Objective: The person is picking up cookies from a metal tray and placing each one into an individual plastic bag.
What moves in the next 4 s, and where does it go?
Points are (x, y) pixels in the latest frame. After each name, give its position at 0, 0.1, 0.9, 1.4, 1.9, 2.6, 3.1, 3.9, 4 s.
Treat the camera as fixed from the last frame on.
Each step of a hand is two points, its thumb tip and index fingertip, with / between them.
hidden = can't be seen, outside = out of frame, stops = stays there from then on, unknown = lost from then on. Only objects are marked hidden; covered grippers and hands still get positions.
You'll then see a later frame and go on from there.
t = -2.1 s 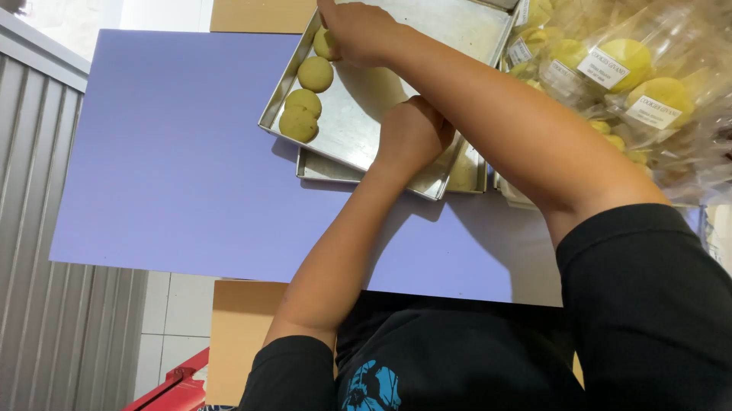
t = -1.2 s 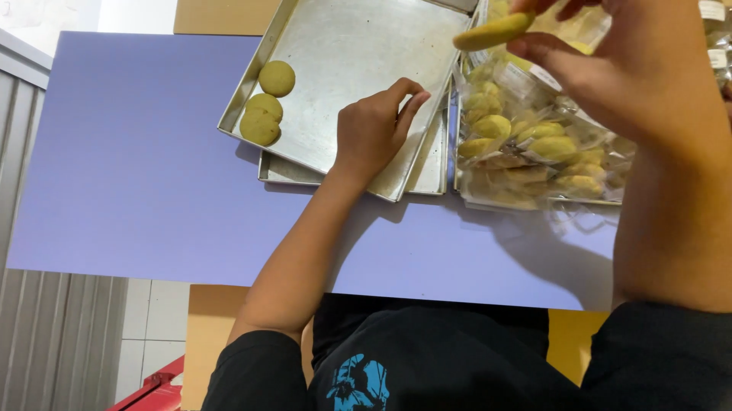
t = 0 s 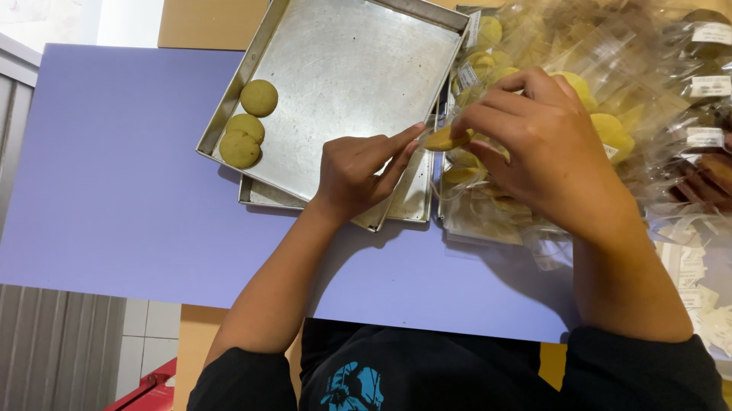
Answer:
round green cookie: (445, 138) (442, 138) (429, 138) (423, 137) (418, 148) (413, 153) (414, 159) (420, 170) (418, 173)
clear plastic cookie bag: (421, 139) (424, 137) (424, 157) (417, 154) (415, 156) (410, 157) (411, 159) (416, 165) (417, 167)
left hand: (412, 142)/(420, 126) (414, 146)/(421, 130) (434, 169)/(423, 130) (407, 139)/(414, 121) (408, 141)/(419, 123) (423, 166)/(421, 146) (423, 170)/(426, 148) (429, 178)/(430, 140) (429, 183)/(432, 141)
right hand: (460, 143)/(462, 135) (457, 142)/(459, 133) (441, 133)/(438, 135) (438, 131)/(439, 143) (439, 137)/(432, 150) (430, 151)/(431, 130) (440, 150)/(440, 148) (443, 143)/(444, 159) (441, 149)/(444, 161)

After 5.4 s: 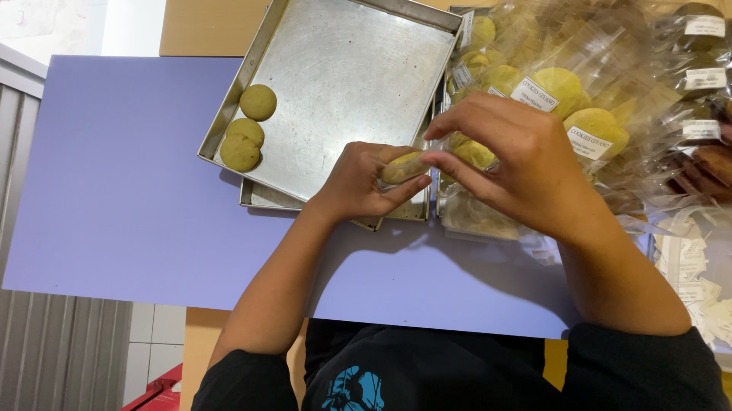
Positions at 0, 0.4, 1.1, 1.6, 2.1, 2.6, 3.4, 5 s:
round green cookie: (405, 167) (406, 169) (413, 160) (413, 159) (416, 162) (414, 161) (416, 159) (390, 130)
clear plastic cookie bag: (408, 162) (409, 162) (415, 154) (417, 150) (418, 152) (416, 152) (417, 151) (391, 116)
left hand: (427, 179)/(428, 167) (426, 184)/(416, 176) (426, 179)/(384, 184) (424, 175)/(382, 180) (432, 185)/(391, 182) (428, 182)/(395, 182) (411, 177)/(391, 181) (400, 142)/(375, 160)
right hand: (421, 153)/(432, 140) (425, 158)/(425, 142) (453, 142)/(442, 145) (447, 131)/(450, 130) (449, 130)/(449, 125) (444, 131)/(451, 128) (447, 128)/(449, 127) (721, 272)/(725, 255)

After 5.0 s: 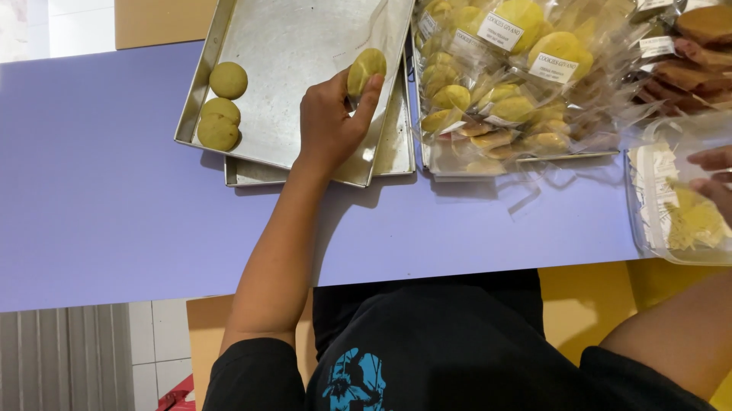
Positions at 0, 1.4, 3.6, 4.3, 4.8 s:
round green cookie: (366, 72) (364, 75) (369, 74) (373, 77) (381, 74)
clear plastic cookie bag: (365, 57) (365, 60) (370, 59) (375, 63) (381, 61)
white printed paper label: hidden hidden (678, 60) outside (646, 109)
left hand: (378, 82)/(355, 107) (375, 84)/(353, 110) (381, 83)/(358, 110) (385, 89)/(357, 110) (392, 84)/(365, 106)
right hand: (693, 176)/(694, 161) (672, 201)/(679, 198) (673, 62)/(664, 51) outside unknown

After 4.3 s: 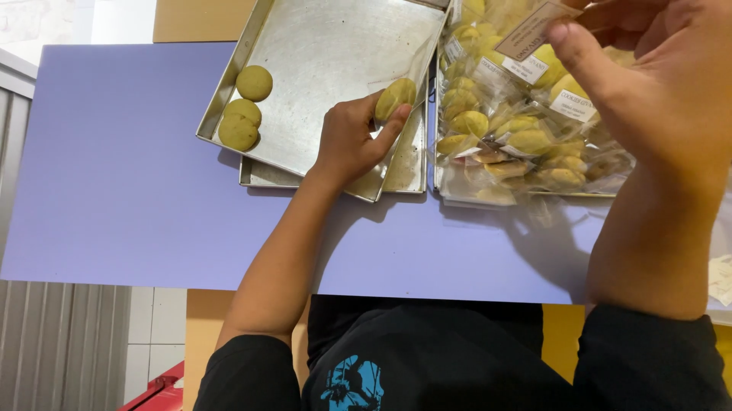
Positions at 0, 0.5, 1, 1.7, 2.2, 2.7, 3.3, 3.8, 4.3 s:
round green cookie: (395, 99) (403, 97) (402, 99) (403, 100) (403, 103) (407, 107) (416, 112) stops
clear plastic cookie bag: (398, 86) (405, 84) (403, 92) (406, 92) (407, 92) (408, 98) (418, 113) stops
white printed paper label: (538, 31) (664, 162) (716, 216) stops
white printed paper label: hidden hidden hidden hidden hidden (549, 53) (528, 39) hidden hidden
left hand: (405, 112)/(376, 129) (413, 108)/(384, 125) (413, 107)/(377, 129) (413, 108)/(378, 131) (414, 112)/(381, 132) (416, 119)/(383, 134) (422, 125)/(423, 108) (419, 130)/(424, 101) (419, 128)/(421, 113)

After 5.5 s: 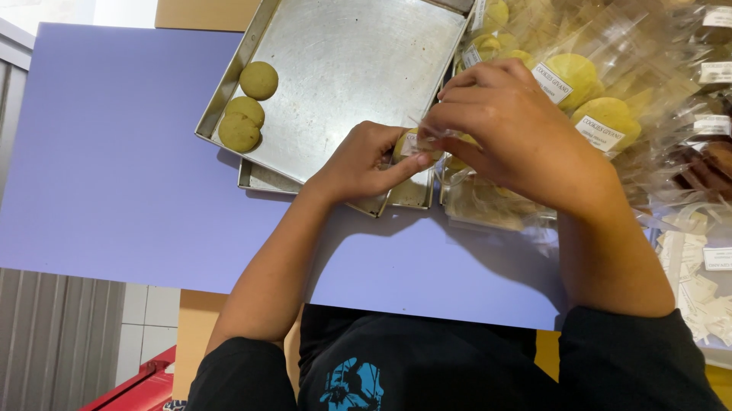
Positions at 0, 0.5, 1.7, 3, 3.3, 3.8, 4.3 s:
round green cookie: (414, 148) (415, 151) (411, 149) (417, 163) (420, 155) (420, 152) (638, 62)
clear plastic cookie bag: (420, 144) (417, 144) (414, 149) (418, 149) (421, 142) (424, 149) (632, 62)
white printed paper label: (415, 145) (419, 143) (412, 163) (403, 175) (407, 170) (502, 122) (604, 71)
left hand: (430, 160)/(390, 165) (431, 186)/(410, 169) (428, 179)/(403, 172) (422, 173)/(412, 183) (425, 169)/(400, 177) (429, 166)/(415, 161) (420, 136)/(411, 130)
right hand: (435, 146)/(433, 139) (423, 141)/(415, 124) (414, 154)/(419, 149) (452, 164)/(441, 134) (440, 150)/(441, 111) (432, 140)/(436, 143) (677, 35)/(671, 36)

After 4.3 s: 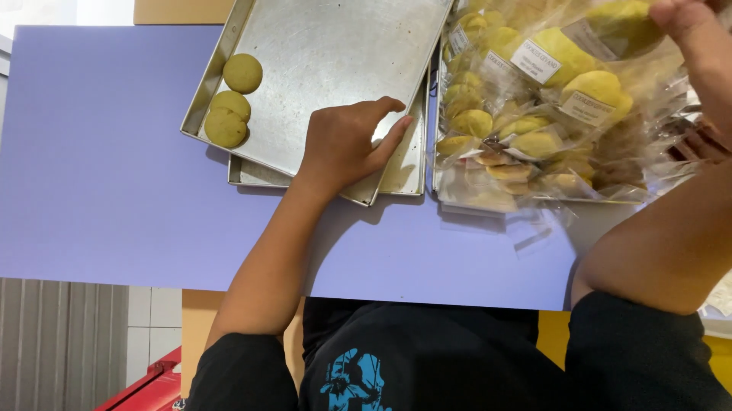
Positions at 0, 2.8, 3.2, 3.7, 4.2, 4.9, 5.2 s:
round green cookie: (623, 27) hidden hidden (553, 54) stops
clear plastic cookie bag: (618, 29) hidden hidden (547, 52) stops
white printed paper label: (589, 40) hidden (520, 58) stops
left hand: (405, 119)/(397, 114) (401, 129)/(393, 131) stops
right hand: outside (669, 194)/(686, 179) (466, 213)/(454, 205) (471, 208)/(464, 200) (469, 209)/(470, 204) (462, 214)/(463, 206) (468, 207)/(465, 201)

